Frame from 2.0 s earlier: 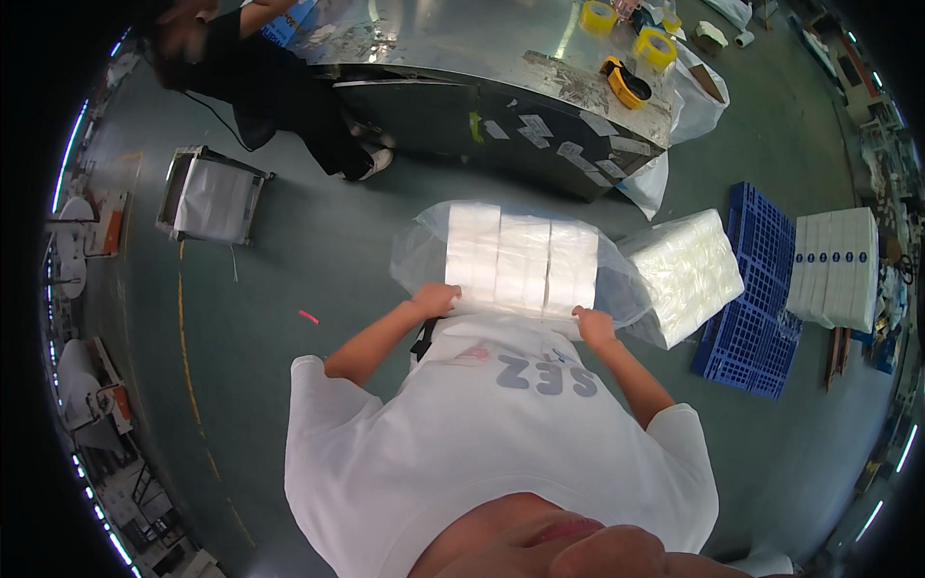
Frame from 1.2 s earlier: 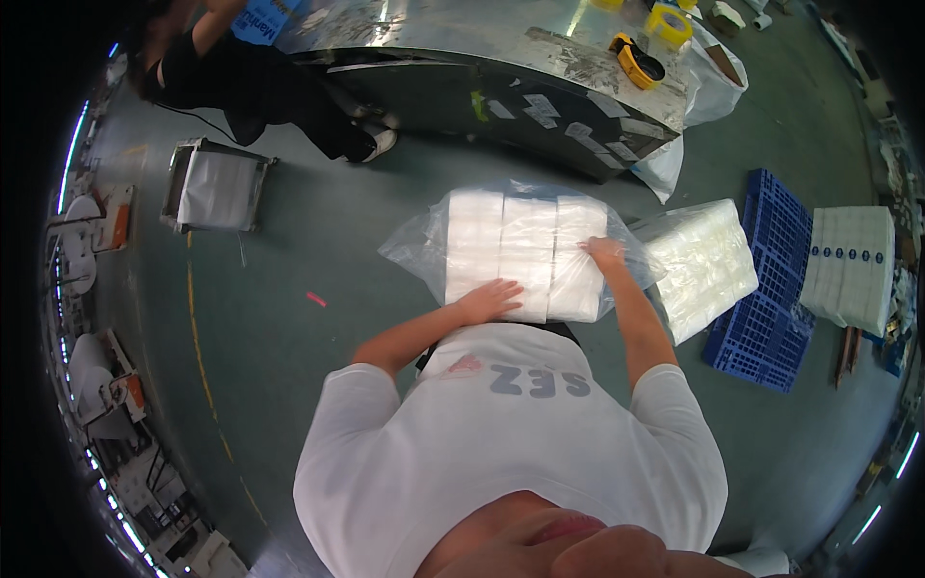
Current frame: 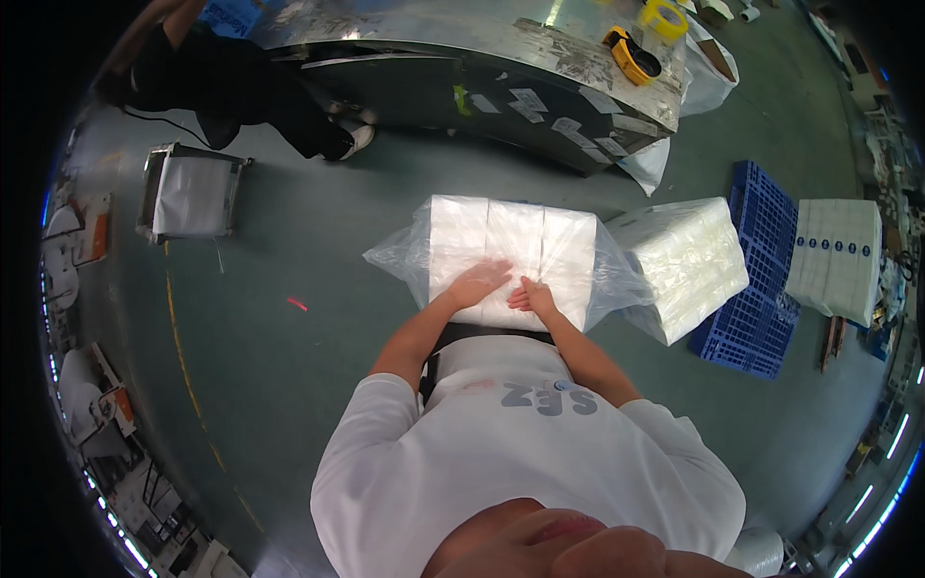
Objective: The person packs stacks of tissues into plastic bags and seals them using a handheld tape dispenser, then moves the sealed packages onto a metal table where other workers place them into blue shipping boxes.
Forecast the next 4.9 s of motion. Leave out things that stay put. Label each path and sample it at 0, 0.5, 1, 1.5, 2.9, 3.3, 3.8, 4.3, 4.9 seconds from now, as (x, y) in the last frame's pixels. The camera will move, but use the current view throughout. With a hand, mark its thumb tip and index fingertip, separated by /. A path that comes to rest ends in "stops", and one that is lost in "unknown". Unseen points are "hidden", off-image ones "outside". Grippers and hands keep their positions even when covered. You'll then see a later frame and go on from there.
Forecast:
yellow handheld tape dispenser: (632, 56) (632, 56) (632, 56) (621, 55) (574, 247) (577, 246) (544, 377) (542, 404) (527, 228)
left hand: (494, 286)/(511, 273) (504, 289)/(516, 273) (501, 287)/(514, 271) (503, 296)/(515, 278) (521, 306)/(540, 300) (530, 317)/(548, 304) (524, 320)/(542, 306) (530, 322)/(548, 309) (489, 287)/(494, 259)
right hand: (524, 275)/(515, 295) (525, 277)/(514, 289) (685, 227)/(683, 224) (622, 79)/(630, 75) (564, 264)/(586, 244) (575, 253)/(587, 230) (531, 399)/(548, 374) (548, 394)/(552, 385) (518, 243)/(533, 219)

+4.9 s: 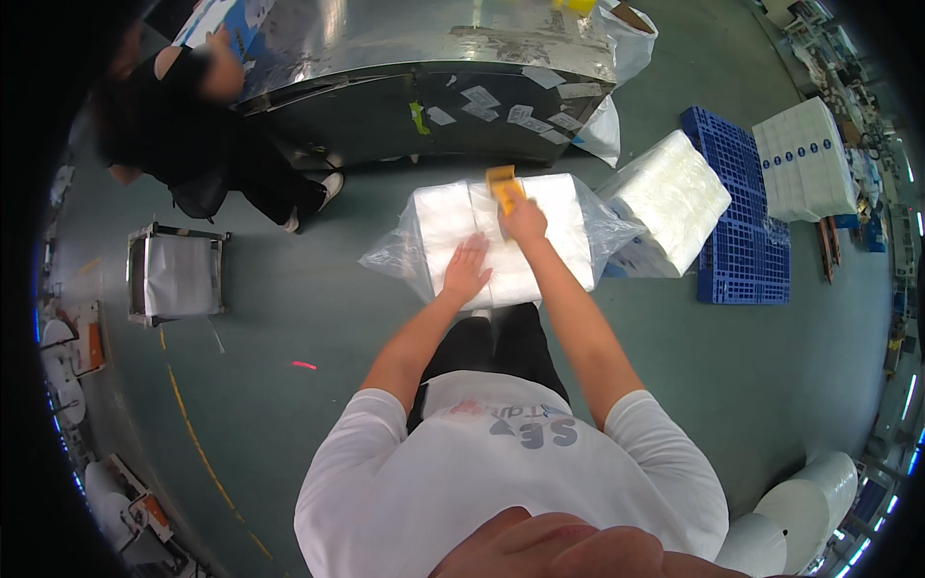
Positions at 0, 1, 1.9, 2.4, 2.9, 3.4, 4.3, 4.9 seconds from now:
yellow handheld tape dispenser: (507, 194) (523, 355) (478, 186) (482, 275) (497, 335) (527, 317) (509, 195) (457, 222)
left hand: (490, 268)/(487, 239) (483, 270)/(484, 243) (458, 266)/(451, 240) (453, 259)/(447, 235) (453, 262)/(446, 237) (408, 283)/(398, 282) (491, 234)/(482, 216) (442, 268)/(443, 267)
right hand: (505, 212)/(510, 186) (520, 356)/(523, 348) (483, 201)/(497, 169) (481, 300)/(484, 265) (491, 338)/(497, 326) (550, 331)/(538, 333) (521, 218)/(514, 200) (468, 232)/(470, 211)

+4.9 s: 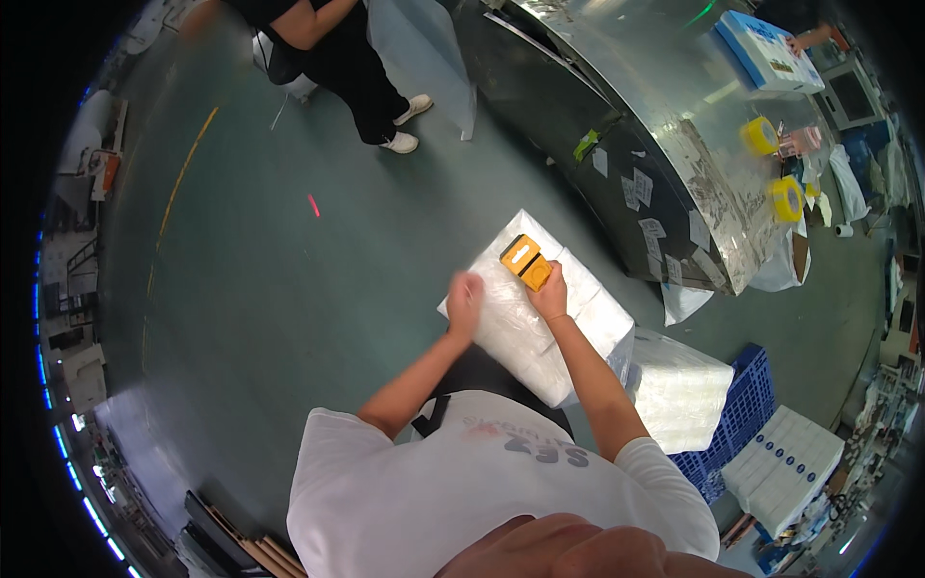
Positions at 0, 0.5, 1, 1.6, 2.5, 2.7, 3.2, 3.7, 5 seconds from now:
tissue pack in clear plastic bag: (536, 309) (520, 301) (534, 308) (546, 313) (553, 320) (549, 318) (551, 320) (557, 327) (541, 311)
yellow handheld tape dispenser: (528, 263) (499, 245) (555, 296) (562, 296) (551, 289) (573, 304) (626, 372) (604, 391) (536, 320)
left hand: (479, 284)/(480, 283) (475, 215)/(478, 218) (510, 243)/(499, 238) (473, 269)/(476, 255) (572, 357)/(587, 335) (563, 352)/(578, 332) (561, 352)/(575, 334) (577, 346)/(591, 322) (473, 261)/(457, 256)
right hand: (526, 278)/(545, 266) (524, 273)/(531, 251) (581, 327)/(585, 309) (607, 386)/(606, 385) (546, 281)/(554, 281) (581, 306)/(575, 303) (622, 369)/(629, 377) (601, 400)/(606, 410) (539, 320)/(551, 337)

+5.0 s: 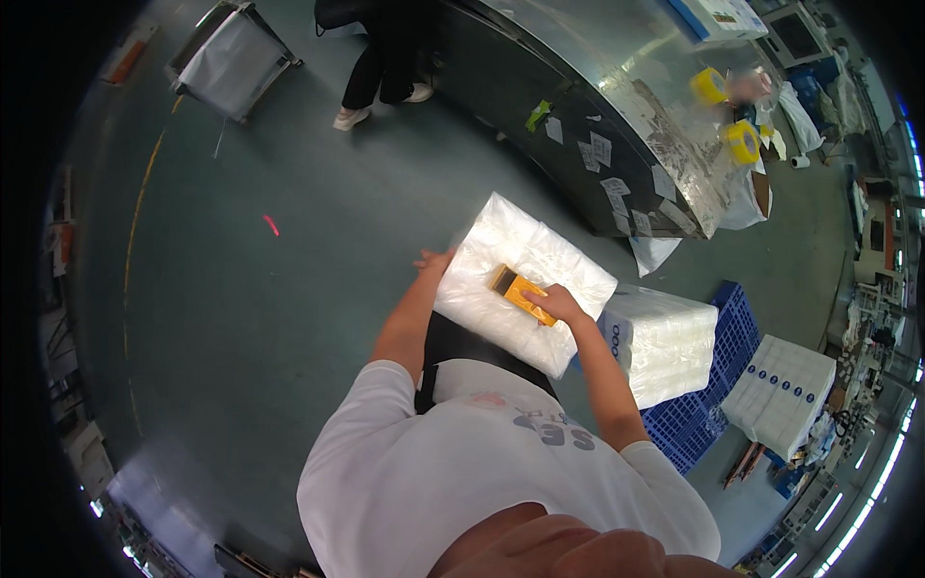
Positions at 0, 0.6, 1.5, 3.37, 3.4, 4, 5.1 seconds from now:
tissue pack in clear plastic bag: (523, 285) (543, 296) (543, 294) (524, 289) stops
yellow handheld tape dispenser: (523, 295) (620, 363) (600, 365) (578, 361) (578, 361) (658, 308) (719, 181)
left hand: (446, 249)/(429, 247) (480, 251)/(456, 228) (592, 338)/(599, 330) (525, 341)/(540, 314) (525, 341)/(539, 313) (551, 326)/(549, 277) (543, 335)/(552, 282)
right hand: (526, 294)/(540, 309) (624, 364)/(631, 377) (596, 386)/(611, 385) (568, 360)/(578, 364) (566, 359)/(575, 362) (652, 323)/(648, 320) (571, 298)/(582, 277)

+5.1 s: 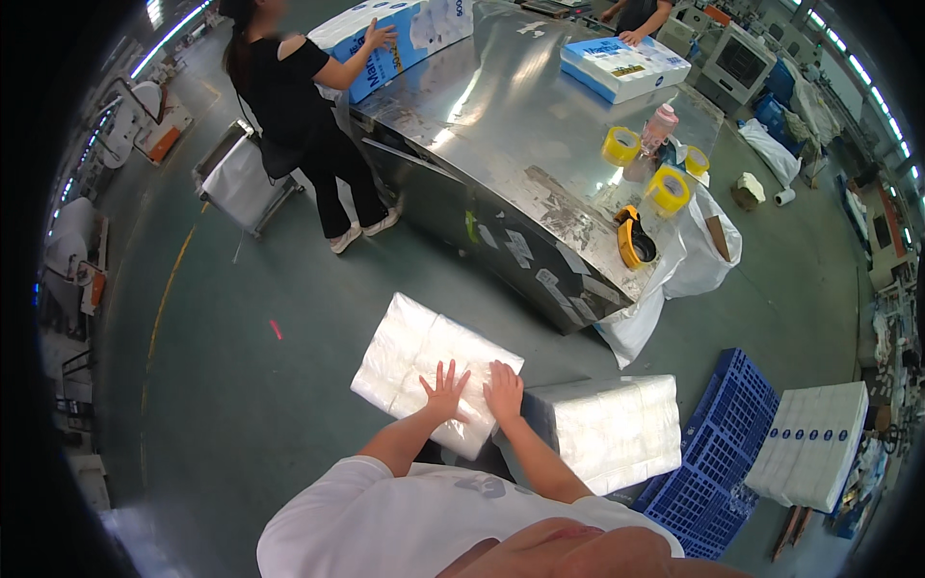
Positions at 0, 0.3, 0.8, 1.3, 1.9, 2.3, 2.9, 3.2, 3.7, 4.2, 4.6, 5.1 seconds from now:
tissue pack in clear plastic bag: (437, 373) (432, 376) (437, 376) (413, 421) (413, 485) (442, 546) outside (536, 574) hidden hidden hidden hidden
left hand: (466, 424)/(469, 373) (473, 422)/(472, 373) (411, 433)/(414, 433) (377, 424)/(386, 426) (364, 465)/(375, 467) (411, 506)/(419, 503) (431, 511)/(440, 507) (347, 421)/(359, 411) (325, 445)/(331, 435) (361, 401)/(365, 396) (407, 345)/(407, 345) (437, 240)/(434, 249)
right hand: (487, 387)/(493, 365) (496, 377)/(509, 362) (498, 377)/(516, 381) (455, 450)/(468, 452) (427, 535)/(434, 540) outside outside (507, 574)/(514, 573) (495, 497)/(506, 498) (510, 364)/(508, 365) (576, 261)/(570, 261) (586, 210)/(572, 220)

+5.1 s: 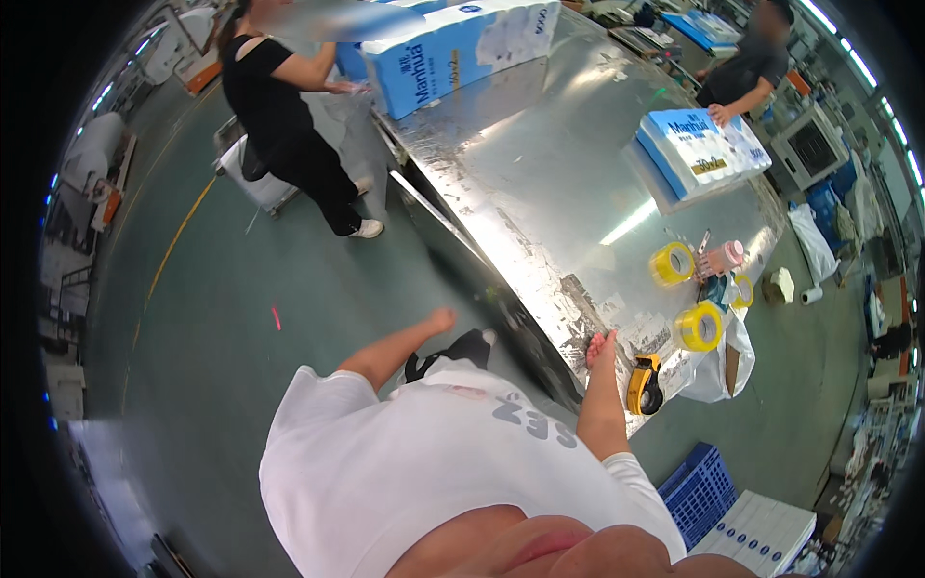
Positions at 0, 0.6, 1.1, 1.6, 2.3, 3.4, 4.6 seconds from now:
left hand: (455, 315)/(450, 322) (520, 230)/(518, 247) (514, 225)/(516, 249) stops
right hand: (616, 329)/(598, 335) (615, 338)/(599, 344) (611, 340)/(594, 350) (611, 348)/(592, 358) (613, 339)/(595, 350) (610, 349)/(591, 360) (611, 342)/(593, 352)

